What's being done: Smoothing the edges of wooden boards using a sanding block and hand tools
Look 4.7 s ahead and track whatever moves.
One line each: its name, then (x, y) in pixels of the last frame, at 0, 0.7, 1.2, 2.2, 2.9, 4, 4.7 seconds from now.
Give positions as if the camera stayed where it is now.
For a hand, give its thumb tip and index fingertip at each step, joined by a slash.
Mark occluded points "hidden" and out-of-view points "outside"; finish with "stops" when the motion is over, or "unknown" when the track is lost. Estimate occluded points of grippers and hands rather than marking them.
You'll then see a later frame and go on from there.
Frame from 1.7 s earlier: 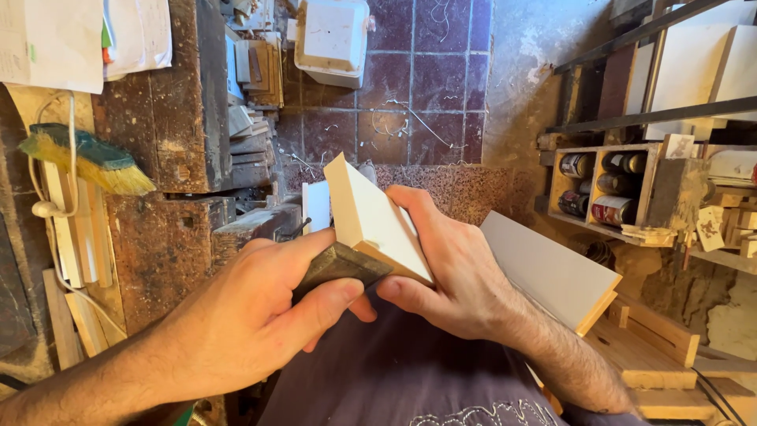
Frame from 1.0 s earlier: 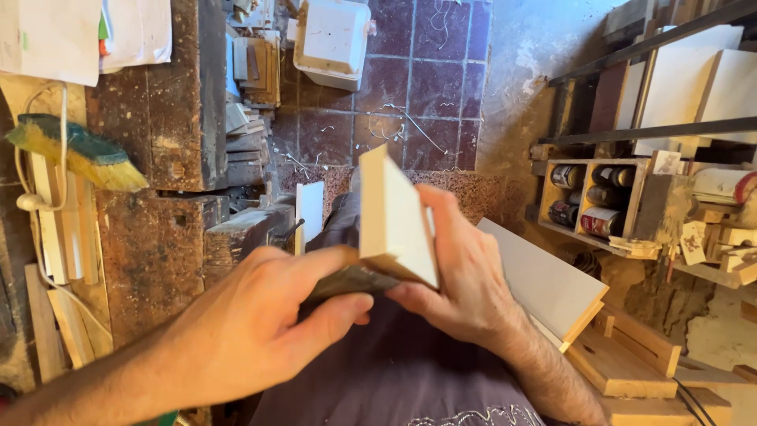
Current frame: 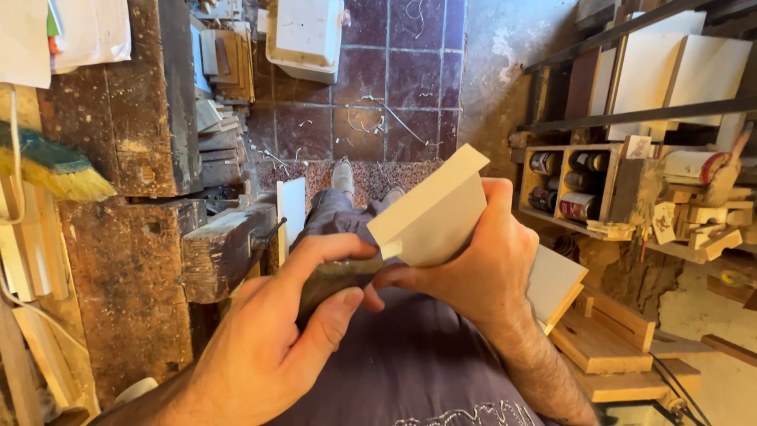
wide metal chisel with a dark wooden handle: (334, 282) (331, 272) (325, 272) (307, 256) (230, 198) (360, 239) (345, 240)
narrow white laminated board: (433, 213) (427, 218) (402, 229) (365, 268) (383, 224) (469, 231) (447, 240)
left hand: (357, 294)/(370, 246) (358, 283)/(368, 250) (347, 289)/(353, 279) (321, 278)/(265, 285) (296, 213)/(313, 184) (434, 256)/(427, 231) (419, 263)/(413, 239)
right hand: (378, 273)/(478, 191) (375, 276)/(474, 199) (365, 286)/(449, 209) (331, 313)/(388, 256) (352, 268)/(425, 208) (516, 243)/(527, 195) (547, 237)/(446, 182)

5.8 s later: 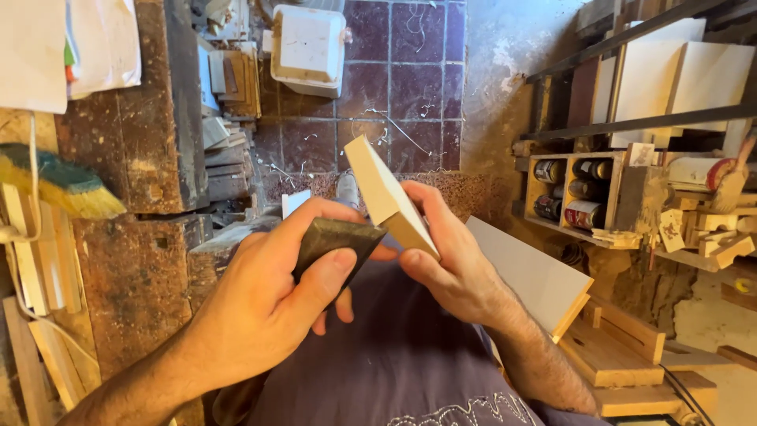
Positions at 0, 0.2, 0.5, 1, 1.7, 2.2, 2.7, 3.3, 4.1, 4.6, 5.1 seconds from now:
wide metal chisel with a dark wooden handle: (329, 243) (340, 239) (339, 238) (337, 257) (340, 261) (335, 265) (339, 275) (341, 294) (350, 256) (348, 264) (349, 258)
narrow white laminated board: (388, 196) (394, 198) (396, 200) (370, 225) (387, 217) (377, 223) (364, 231) (456, 230) (459, 228) (448, 240) (423, 240)
left hand: (349, 253)/(364, 235) (357, 252)/(374, 236) (358, 252)/(372, 232) (360, 269)/(351, 291) (358, 278)/(363, 260) (354, 285)/(339, 278) (366, 285)/(350, 288) (359, 312)/(374, 264) (370, 268)/(386, 231) (370, 281)/(380, 246) (363, 278)/(353, 259)
right hand: (406, 251)/(398, 189) (412, 253)/(403, 192) (414, 254)/(406, 192) (380, 279)/(386, 210) (397, 270)/(404, 202) (384, 279)/(391, 208) (373, 281)/(385, 210) (401, 279)/(479, 226) (403, 272)/(492, 233) (398, 274)/(485, 244) (385, 277)/(457, 231)

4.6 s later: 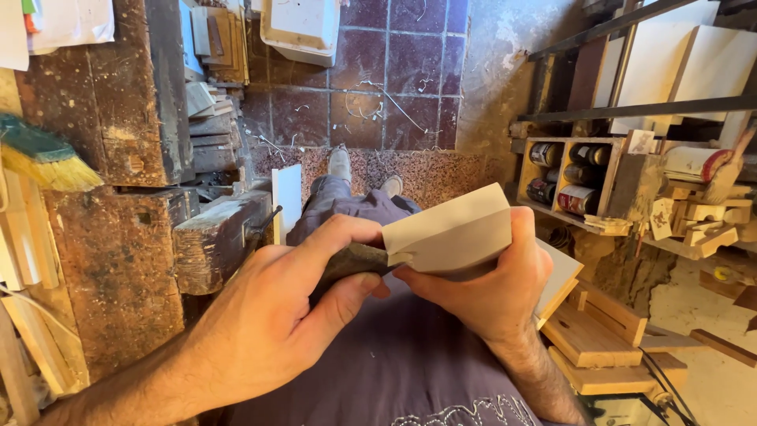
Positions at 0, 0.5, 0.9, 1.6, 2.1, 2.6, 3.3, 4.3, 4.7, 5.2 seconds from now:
wide metal chisel with a dark wooden handle: (348, 264) (347, 252) (337, 258) (337, 260) (307, 313) (249, 305) (116, 244) (104, 394) (251, 399) (316, 385)
narrow white laminated board: (452, 233) (425, 231) (424, 229) (405, 235) (439, 201) (467, 204) (403, 185) (276, 254) (282, 286) (291, 352)
left hand: (373, 283)/(384, 243) (362, 276)/(352, 254) (361, 275)/(364, 244) (359, 278)/(336, 260) (336, 328)/(369, 207) (297, 343)/(334, 275) (89, 289)/(261, 163) (122, 416)/(109, 286) (226, 366)/(255, 371) (326, 393)/(303, 371)
right hand: (398, 267)/(491, 238) (384, 270)/(462, 223) (383, 269)/(465, 219) (376, 277)/(445, 229) (394, 255)/(465, 206) (411, 263)/(459, 207) (346, 235)/(391, 185) (281, 265)/(251, 214) (281, 292)/(285, 274) (293, 387)/(305, 367)

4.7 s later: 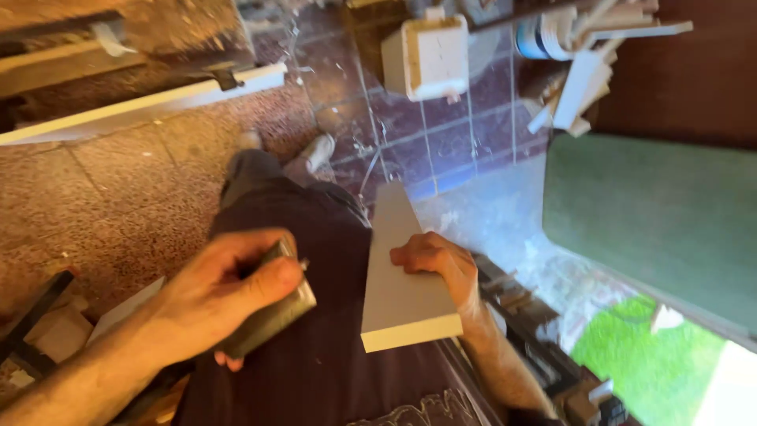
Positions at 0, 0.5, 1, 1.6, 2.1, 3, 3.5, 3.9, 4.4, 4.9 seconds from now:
wide metal chisel with a dark wooden handle: (272, 314) (198, 312) (221, 402) (295, 405) (302, 399) outside (284, 329) (265, 325) (255, 328) (233, 329)
narrow white laminated board: (400, 272) (321, 308) (331, 319) (369, 297) (380, 291) (378, 278) (372, 297) (332, 301) (315, 307) (312, 310)
left hand: (302, 269)/(289, 290) (207, 333)/(194, 283) (175, 378)/(167, 311) (331, 404)/(317, 316) (330, 405)/(331, 307) (348, 392)/(321, 302) (329, 296)/(290, 317) (312, 289)/(270, 295) (301, 303)/(255, 292) (281, 301)/(254, 275)
right hand: (403, 279)/(409, 267) (310, 345)/(302, 326) (300, 357)/(285, 330) (340, 340)/(330, 337) (355, 337)/(341, 332) (338, 334)/(334, 326) (350, 326)/(337, 307) (307, 343)/(303, 330) (288, 350)/(288, 332) (293, 344)/(293, 314)

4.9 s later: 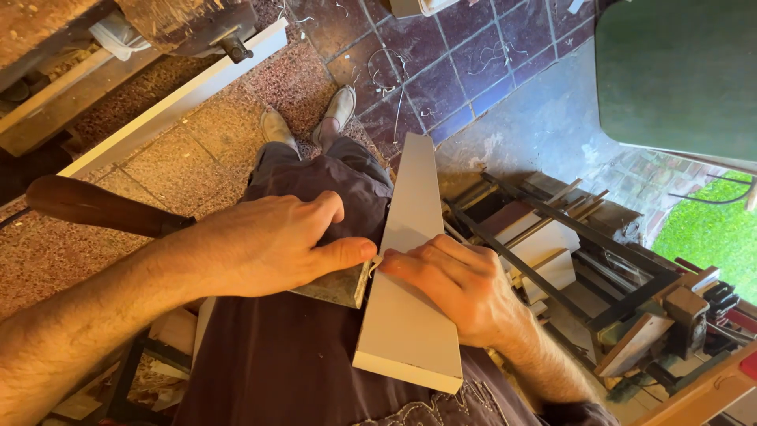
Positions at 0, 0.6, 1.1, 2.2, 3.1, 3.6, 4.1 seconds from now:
wide metal chisel with a dark wooden handle: (331, 286) (317, 260) (224, 269) (194, 258) (333, 200) (339, 226) (309, 249)
narrow white laminated board: (412, 248) (407, 252) (445, 251) outside outside outside outside
left hand: (374, 247)/(333, 230) (340, 212)/(323, 225) (224, 228)/(256, 219) (173, 228)/(188, 202) (308, 176)/(321, 164) (312, 204)/(326, 194) (273, 251)/(302, 241)
right hand: (401, 288)/(391, 258) (404, 287)/(378, 250) (429, 269)/(434, 220) (344, 17)/outside outside outside outside

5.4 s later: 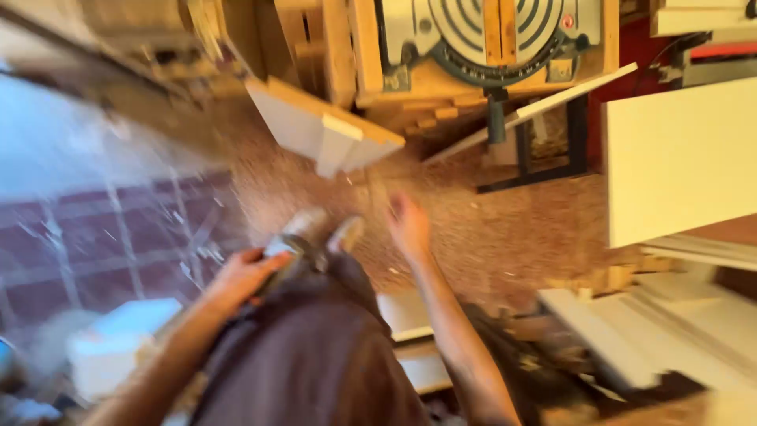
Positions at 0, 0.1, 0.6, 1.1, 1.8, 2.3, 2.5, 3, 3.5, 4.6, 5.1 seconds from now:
wide metal chisel with a dark wooden handle: (274, 254) (268, 293) (194, 389) outside outside outside outside outside outside outside outside
narrow white laminated board: (335, 144) (335, 144) (331, 170) (328, 168) outside (189, 292) (216, 310) (213, 321) (207, 324) (254, 337) (182, 334)
left hand: (286, 255)/(286, 261) (275, 278)/(272, 289) (196, 375)/(198, 397) (116, 411)/outside outside outside outside outside outside outside outside
right hand: (386, 208)/(392, 195) (368, 179)/(374, 157) (323, 180)/(325, 168) (128, 343)/(128, 233) outside outside outside outside outside outside outside

